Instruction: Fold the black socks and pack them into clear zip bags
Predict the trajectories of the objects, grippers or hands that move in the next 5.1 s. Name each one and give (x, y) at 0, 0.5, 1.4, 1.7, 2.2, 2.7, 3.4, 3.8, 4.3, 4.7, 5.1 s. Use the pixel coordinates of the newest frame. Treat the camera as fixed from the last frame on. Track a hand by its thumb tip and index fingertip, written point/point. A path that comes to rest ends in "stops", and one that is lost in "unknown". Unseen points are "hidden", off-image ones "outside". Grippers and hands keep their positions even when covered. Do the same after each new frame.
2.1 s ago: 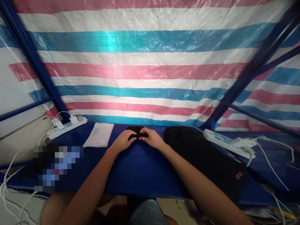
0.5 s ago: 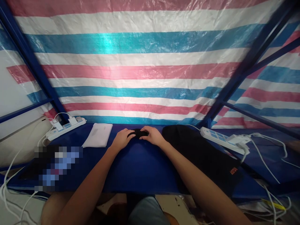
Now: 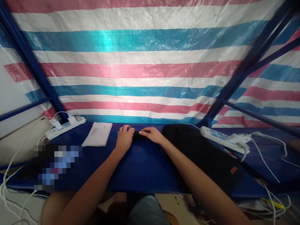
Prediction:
black sock: (137, 136) (139, 134) (138, 134) (140, 130) (140, 130) (137, 135) (136, 136) (135, 137) (136, 137) (137, 134) (143, 129)
clear zip bag: (98, 134) (98, 134) (98, 134) (98, 134) (96, 134) (131, 127) (133, 127) stops
left hand: (134, 132)/(135, 131) (137, 140)/(139, 130) (135, 139)/(134, 129) (122, 128)/(120, 125) (116, 130)/(112, 127) (125, 131)/(130, 129) (132, 132)/(136, 129) (130, 132)/(134, 130) (131, 132)/(135, 131) (129, 130)/(133, 129) (127, 128)/(128, 125)
right hand: (140, 133)/(141, 133) (138, 136)/(135, 128) (139, 141)/(138, 130) (141, 134)/(141, 127) (142, 133)/(141, 127) (138, 140)/(138, 130) (136, 142)/(132, 131) (135, 142)/(131, 132) (135, 142)/(131, 132) (138, 137)/(136, 128) (145, 132)/(143, 124)

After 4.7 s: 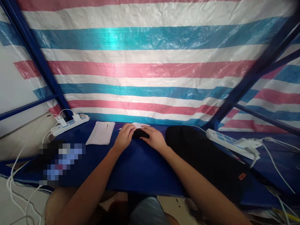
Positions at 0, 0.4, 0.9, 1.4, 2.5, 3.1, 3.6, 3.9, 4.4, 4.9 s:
black sock: (141, 134) (147, 129) (146, 130) (144, 134) (147, 134) (149, 134) (147, 133) (146, 133) stops
clear zip bag: (136, 126) (138, 125) (140, 125) (136, 124) (140, 130) (139, 133) (138, 134) (138, 134) (140, 133) (141, 134)
left hand: (133, 130)/(137, 129) (131, 128)/(132, 125) (136, 132)/(139, 128) (127, 127)/(130, 125) (139, 137)/(142, 125) (145, 144)/(141, 128) (140, 140)/(142, 129) (144, 142)/(143, 130) (141, 135)/(144, 128) (141, 134)/(145, 129)
right hand: (142, 138)/(139, 128) (149, 132)/(147, 124) (149, 134)/(145, 125) (146, 141)/(144, 130) (145, 137)/(144, 129) (145, 140)/(146, 130) (146, 138)/(143, 128) (149, 137)/(146, 129) (145, 138)/(142, 132) (145, 138)/(141, 131)

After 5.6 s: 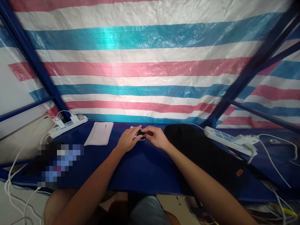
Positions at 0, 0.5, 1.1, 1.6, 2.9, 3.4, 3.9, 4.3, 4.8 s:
black sock: (141, 133) (141, 133) (136, 131) (138, 131) (136, 131) (137, 131) (137, 129) stops
left hand: (141, 136)/(143, 127) (138, 134)/(142, 130) (127, 125)/(129, 119) (136, 134)/(141, 127) (138, 132)/(138, 128) (138, 134)/(141, 134) (139, 135)/(142, 130) (140, 137)/(144, 135) (140, 137)/(144, 134)

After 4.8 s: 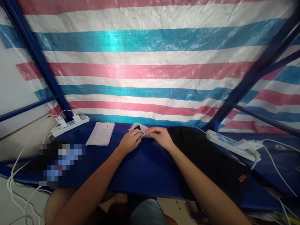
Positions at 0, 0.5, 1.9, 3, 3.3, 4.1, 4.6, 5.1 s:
black sock: (138, 129) (139, 131) (139, 131) (143, 132) (144, 133) (143, 132) (141, 131) (140, 130)
left hand: (141, 138)/(144, 135) (140, 139)/(146, 136) (141, 135)/(143, 134) (136, 138)/(139, 139) (136, 139)/(138, 140) (138, 140)/(139, 139) (135, 136)/(138, 135) (135, 136)/(137, 135)
right hand: (148, 134)/(147, 132) (148, 135)/(147, 134) (147, 135)/(146, 134) (150, 137)/(148, 138) (150, 137)/(149, 140) (149, 139)/(149, 140) (149, 134)/(146, 134) (147, 134)/(145, 134)

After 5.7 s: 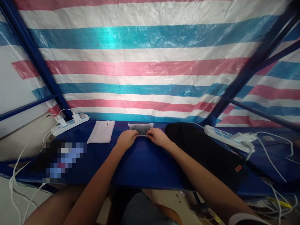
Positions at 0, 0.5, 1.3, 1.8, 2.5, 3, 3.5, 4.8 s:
black sock: (141, 129) (141, 128) (77, 125) (69, 126) stops
clear zip bag: (141, 129) (141, 128) (77, 124) (69, 125) stops
black sock with orange label: (205, 154) (205, 154) (205, 154) (203, 155) (139, 154) (140, 163) (137, 151) (145, 153)
left hand: (136, 135)/(137, 137) (135, 133)/(136, 135) (68, 119)/(69, 121) (59, 119)/(57, 120) (129, 183)/(135, 170) (122, 184)/(136, 179) (125, 143)/(126, 141) (147, 145)/(147, 140)
right hand: (147, 136)/(146, 137) (146, 134)/(145, 133) (164, 130)/(167, 130) (178, 136)/(176, 130) (162, 181)/(151, 166) (181, 178)/(169, 174) (153, 142)/(149, 136) unknown

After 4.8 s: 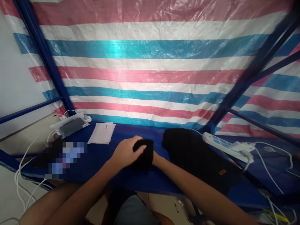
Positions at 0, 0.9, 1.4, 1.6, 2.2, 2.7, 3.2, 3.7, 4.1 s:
black sock with orange label: (141, 155) (138, 152) (138, 138) (138, 137) (138, 136) (138, 135) (139, 138) stops
left hand: (143, 148)/(144, 143) (138, 143)/(133, 141) (139, 145)/(139, 141) (139, 141)/(138, 141) (138, 139)/(138, 139) (137, 141)/(138, 137) (138, 138)/(137, 139) (140, 144)/(138, 140) (137, 142)/(137, 138)

